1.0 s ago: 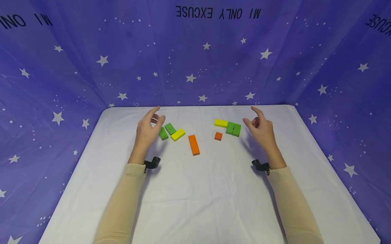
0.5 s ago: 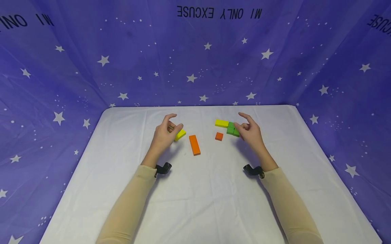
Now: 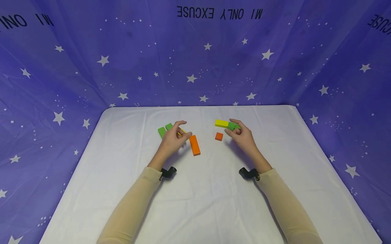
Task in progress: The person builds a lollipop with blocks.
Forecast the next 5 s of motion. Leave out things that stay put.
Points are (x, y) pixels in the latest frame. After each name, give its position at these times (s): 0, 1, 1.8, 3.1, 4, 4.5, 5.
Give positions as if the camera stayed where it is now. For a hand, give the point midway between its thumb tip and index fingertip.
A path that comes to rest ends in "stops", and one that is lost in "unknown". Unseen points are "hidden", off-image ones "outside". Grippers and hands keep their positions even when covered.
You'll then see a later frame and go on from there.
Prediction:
long orange block: (195, 145) (196, 145) (202, 149) (205, 153) stops
small orange square block: (219, 136) (219, 136) (219, 137) (213, 134) (206, 140) stops
left hand: (188, 128) (195, 144) (202, 150) (205, 154) (206, 157) (206, 157) (206, 153)
right hand: (227, 124) (221, 135) (220, 138) (215, 136) (207, 141) stops

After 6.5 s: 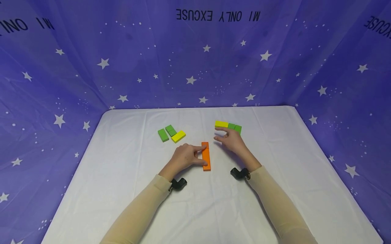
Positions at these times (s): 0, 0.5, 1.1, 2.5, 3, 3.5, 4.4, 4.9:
yellow rectangular block: (222, 124) (222, 124) (222, 124) (220, 125) (215, 128) (210, 134) (206, 141) (205, 142)
right hand: (214, 133) (224, 126) (226, 125) (225, 127) (221, 130) (215, 135) (210, 141) (210, 143)

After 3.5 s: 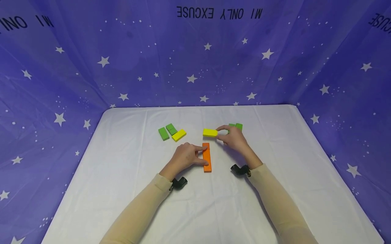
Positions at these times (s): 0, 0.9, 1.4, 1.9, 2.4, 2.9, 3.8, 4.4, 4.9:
yellow rectangular block: (210, 133) (206, 140) (205, 141) stops
right hand: (216, 134) (211, 140) (210, 142) (211, 143) (210, 143) (210, 143) (229, 131) (233, 133) (233, 133)

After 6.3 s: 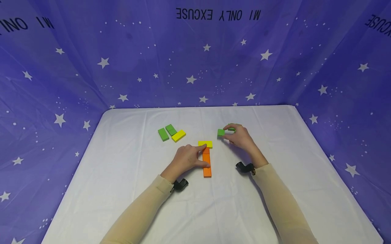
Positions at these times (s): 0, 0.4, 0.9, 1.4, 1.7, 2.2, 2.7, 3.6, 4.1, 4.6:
small green square block: (221, 133) (217, 134) (212, 136) (210, 137) stops
right hand: (222, 133) (218, 135) (213, 137) (211, 138) (211, 138) (210, 136) (210, 137) (209, 137) (210, 137) (217, 131)

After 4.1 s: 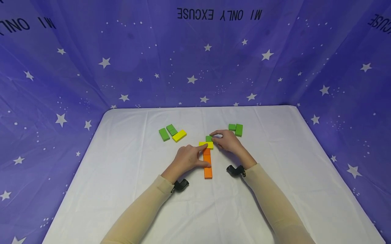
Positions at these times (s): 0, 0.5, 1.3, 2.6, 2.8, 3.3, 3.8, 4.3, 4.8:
small green square block: (232, 127) (232, 127) (232, 127) (231, 127) (229, 127) (221, 128) (216, 128) (213, 129) (210, 132)
right hand: (210, 138) (218, 131) (232, 126) (231, 128) (229, 128) (221, 128) (216, 128) (213, 128) (210, 131)

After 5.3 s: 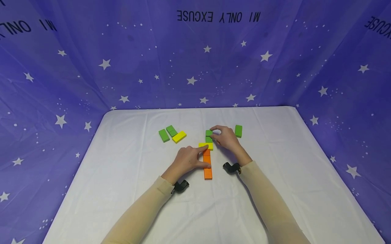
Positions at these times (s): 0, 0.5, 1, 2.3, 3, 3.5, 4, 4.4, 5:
right hand: (209, 133) (209, 134) (209, 134) (211, 138) (216, 130) (231, 122) (240, 128) (240, 131) (240, 132)

